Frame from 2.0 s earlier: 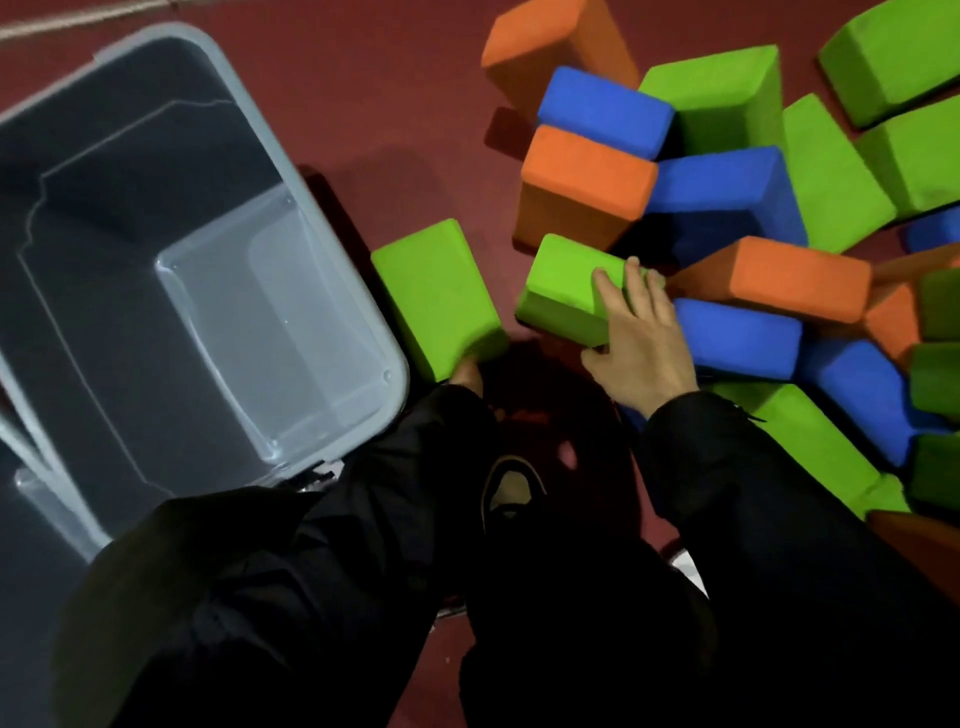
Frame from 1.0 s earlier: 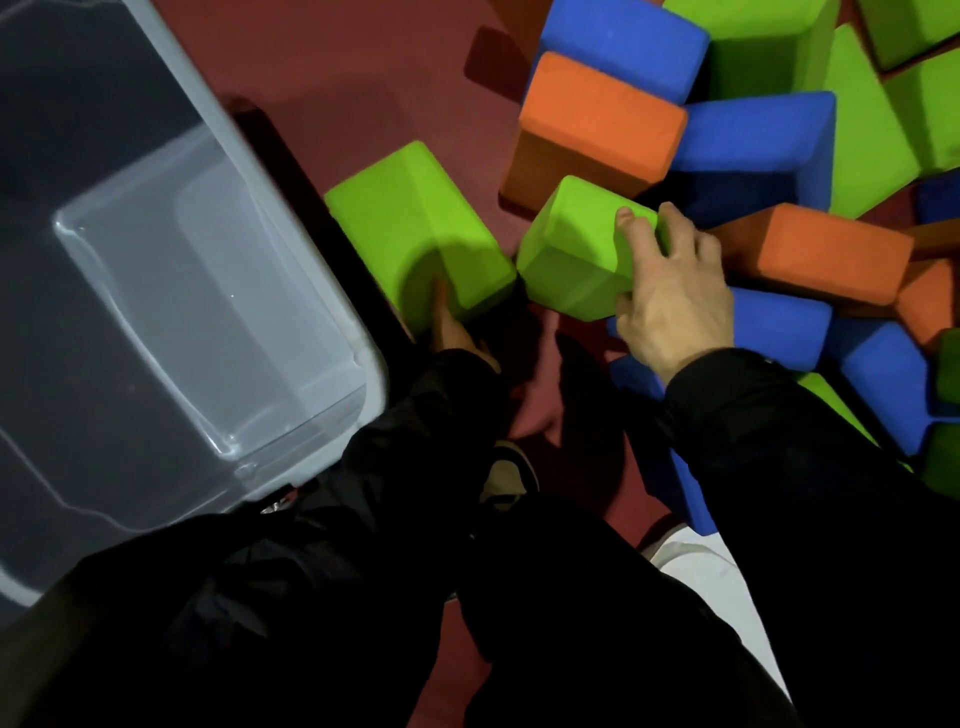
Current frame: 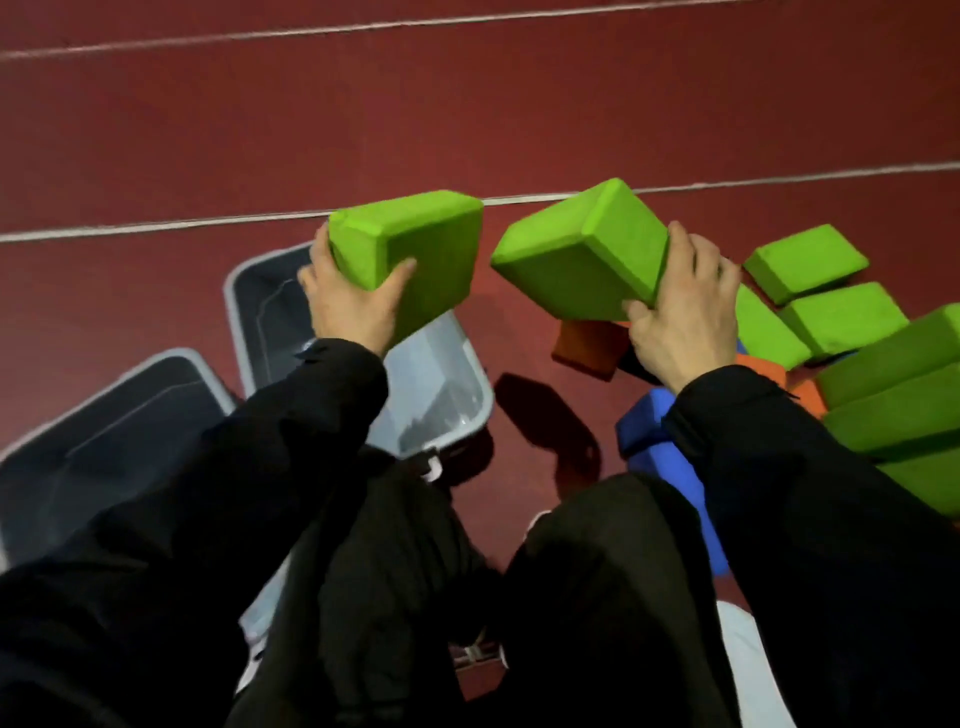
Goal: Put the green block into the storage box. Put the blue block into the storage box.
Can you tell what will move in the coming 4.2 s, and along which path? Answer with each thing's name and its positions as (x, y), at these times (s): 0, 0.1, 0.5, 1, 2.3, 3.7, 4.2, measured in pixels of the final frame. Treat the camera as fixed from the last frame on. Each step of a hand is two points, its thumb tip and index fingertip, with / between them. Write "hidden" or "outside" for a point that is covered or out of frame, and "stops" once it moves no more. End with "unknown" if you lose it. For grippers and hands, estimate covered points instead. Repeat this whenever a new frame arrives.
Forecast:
green foam block: (413, 258) (371, 278) (339, 407) (357, 442) (363, 440) hidden hidden
green foam block: (582, 252) (524, 244) (378, 329) (404, 401) (415, 405) hidden (427, 405)
left hand: (412, 262)/(333, 230) (370, 303)/(301, 260) (350, 432)/(321, 383) (358, 462)/(344, 422) (377, 458)/(370, 408) (568, 321)/(568, 316) (730, 455)/(727, 445)
right hand: (630, 302)/(682, 224) (576, 292)/(618, 211) (438, 351)/(430, 285) (457, 400)/(417, 367) (412, 409)/(415, 377) (580, 339)/(572, 339) (778, 523)/(774, 508)

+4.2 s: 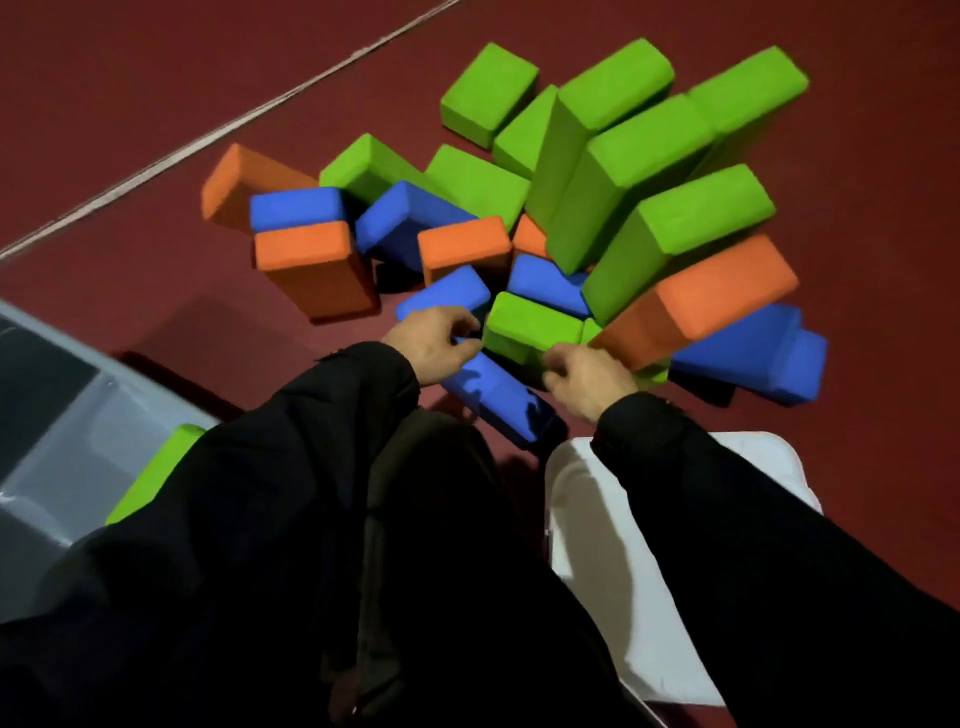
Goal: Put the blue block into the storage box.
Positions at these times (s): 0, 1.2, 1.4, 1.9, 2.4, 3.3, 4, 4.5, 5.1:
blue foam block: (447, 296) (371, 295) (272, 270) outside outside (41, 551) (46, 552) (39, 558) hidden
blue foam block: (502, 398) (455, 365) (421, 333) (255, 298) outside outside (126, 455) (116, 461) hidden
left hand: (473, 344)/(472, 332) (365, 338)/(330, 295) (264, 331)/(212, 270) outside outside (29, 613)/outside (43, 573)/(18, 538) (68, 550)/(32, 525) (62, 408)/(59, 379)
right hand: (547, 375)/(543, 361) (475, 403)/(502, 359) (463, 378)/(477, 311) (325, 357)/(304, 256) outside (11, 461)/outside (78, 534)/(60, 467) (80, 514)/(66, 482) (44, 377)/(57, 380)

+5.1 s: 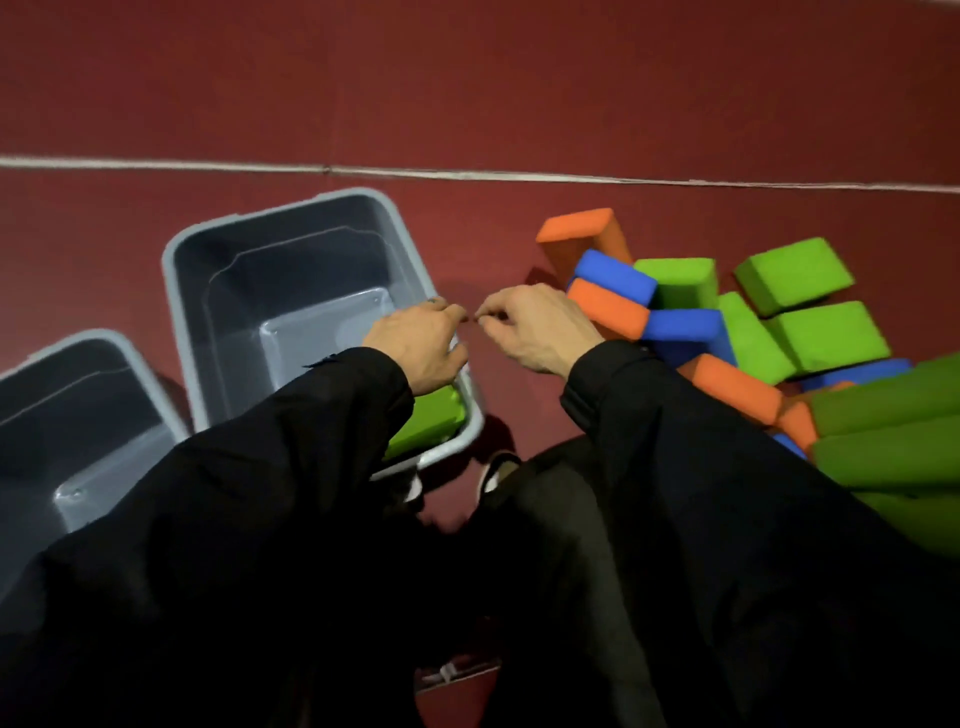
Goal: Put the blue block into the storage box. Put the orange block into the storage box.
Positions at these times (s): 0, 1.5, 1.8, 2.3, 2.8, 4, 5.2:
orange foam block: (607, 311) (607, 311) (580, 342) (582, 386) (576, 286) (294, 358) (305, 360)
blue foam block: (615, 276) (615, 276) (596, 316) (589, 330) (663, 264) (368, 284) (367, 333)
left hand: (465, 341)/(462, 315) (575, 345)/(546, 338) (600, 339)/(553, 333) (578, 362)/(540, 368) (593, 296)/(532, 281) (328, 371)/(296, 319) (321, 365)/(299, 333)
right hand: (484, 318)/(475, 320) (579, 338)/(619, 305) (596, 334)/(616, 319) (613, 365)/(623, 323) (673, 313)/(709, 284) (400, 309)/(392, 249) (396, 346)/(367, 307)

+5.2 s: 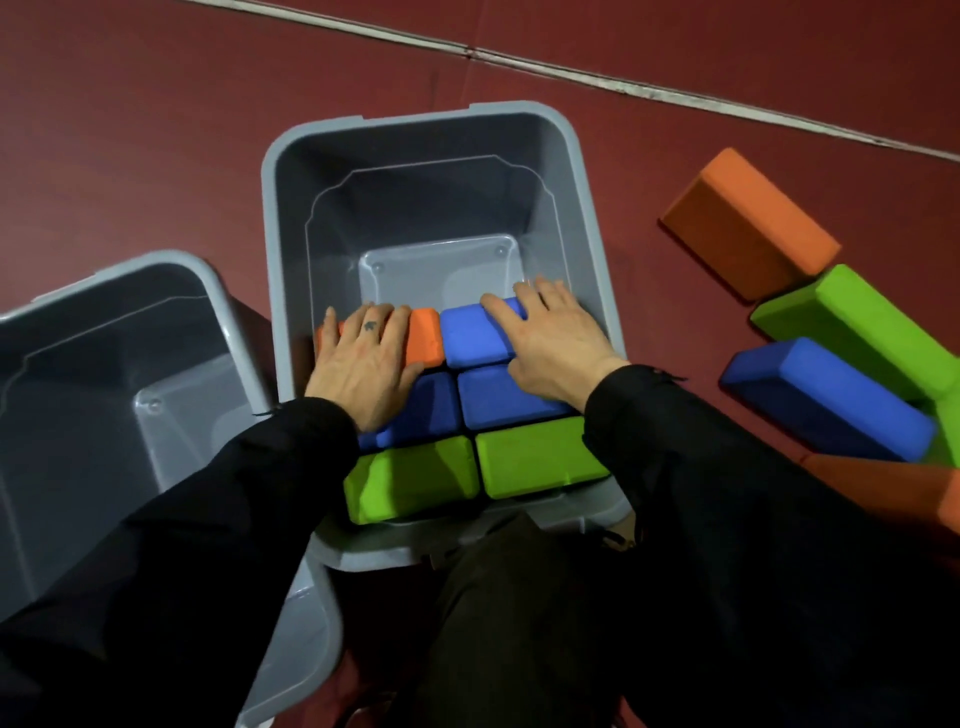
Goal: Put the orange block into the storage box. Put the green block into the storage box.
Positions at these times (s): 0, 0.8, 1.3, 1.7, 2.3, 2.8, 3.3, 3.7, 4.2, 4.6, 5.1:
blue foam block: (487, 332) (493, 334) (503, 335) stops
green foam block: outside outside outside outside outside outside outside outside outside outside (436, 112)
orange foam block: outside outside outside outside outside outside outside outside outside hidden (925, 197)
left hand: (419, 361)/(398, 309) (454, 372)/(428, 307) (623, 331)/(621, 309) (949, 545)/(919, 478) outside outside outside outside unknown
right hand: (521, 357)/(491, 292) (498, 348)/(505, 298) (657, 328)/(636, 317) outside/(955, 527) outside outside outside outside unknown

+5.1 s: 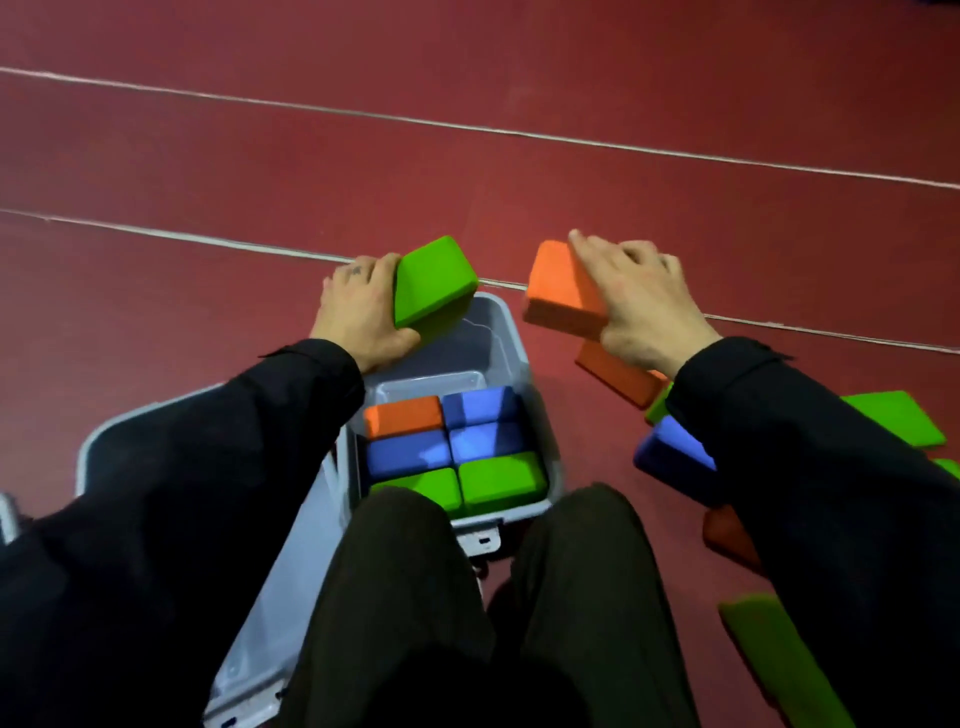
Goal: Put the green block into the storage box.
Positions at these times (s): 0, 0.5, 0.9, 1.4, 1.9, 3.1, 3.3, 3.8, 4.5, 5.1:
green foam block: (434, 285) (415, 364) (402, 382) (398, 388) (389, 388) hidden hidden hidden hidden (406, 378)
orange foam block: (566, 290) (460, 315) (459, 340) (449, 381) (451, 385) (468, 380) stops
green foam block: outside outside outside outside outside outside outside outside outside (532, 274)
green foam block: outside outside outside outside outside outside outside outside outside (689, 358)
left hand: (411, 334)/(394, 269) (388, 388)/(392, 339) (372, 403)/(379, 364) (380, 408)/(383, 357) (428, 400)/(405, 364) (780, 481)/(800, 450) (915, 503)/(942, 462) outside outside (524, 331)/(499, 237)
right hand: (617, 326)/(580, 231) (498, 335)/(490, 277) (489, 348)/(472, 306) (473, 386)/(452, 348) (431, 394)/(450, 358) (879, 507)/(868, 492) outside outside outside (704, 404)/(786, 367)

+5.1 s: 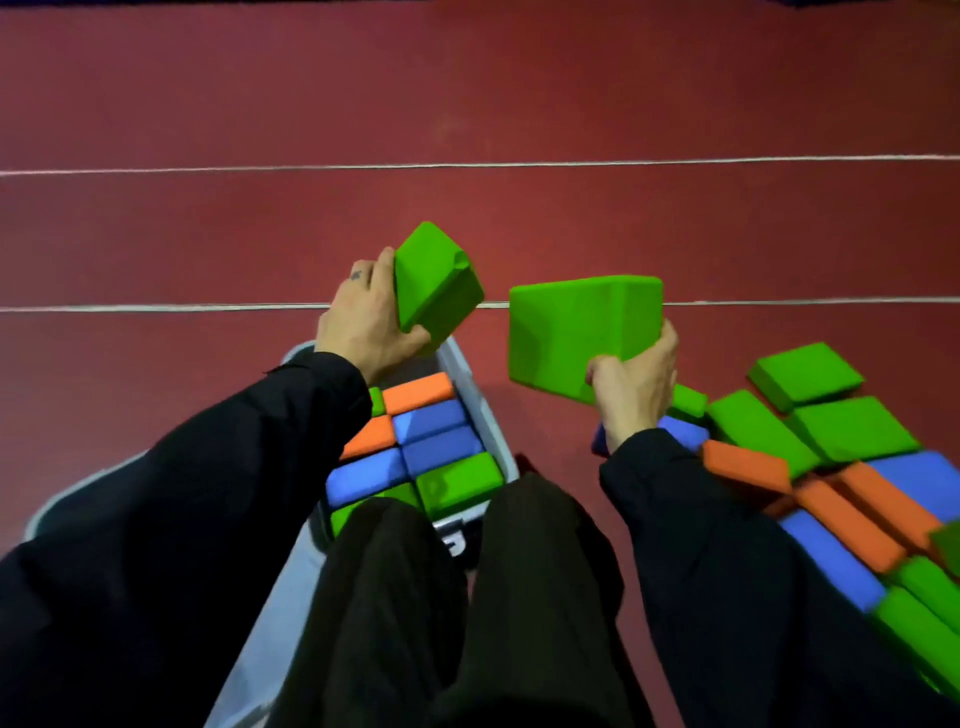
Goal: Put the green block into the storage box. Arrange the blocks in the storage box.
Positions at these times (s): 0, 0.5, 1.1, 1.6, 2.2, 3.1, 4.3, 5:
green foam block: (372, 504) (372, 504) (372, 504) (372, 504) (372, 504) (372, 504) (372, 489) (366, 483)
green foam block: (459, 485) (459, 485) (459, 485) (459, 485) (459, 485) (459, 485) (446, 472) (442, 464)
green foam block: (435, 282) (319, 321) (336, 348) (336, 367) (336, 375) (328, 370) (325, 360) (325, 360)
green foam block: (585, 333) (396, 283) (393, 307) (379, 316) (380, 352) stops
left hand: (424, 331)/(387, 251) (312, 361)/(288, 307) (326, 383)/(330, 333) (319, 391)/(327, 353) (330, 403)/(332, 371) (370, 392)/(347, 374) (368, 516)/(393, 472) (396, 510)/(378, 468)
right hand: (594, 370)/(660, 326) (439, 318)/(450, 259) (439, 345)/(428, 291) (423, 342)/(401, 297) (416, 368)/(388, 339) (395, 414)/(389, 386) (470, 484)/(423, 444) (459, 485)/(420, 443)

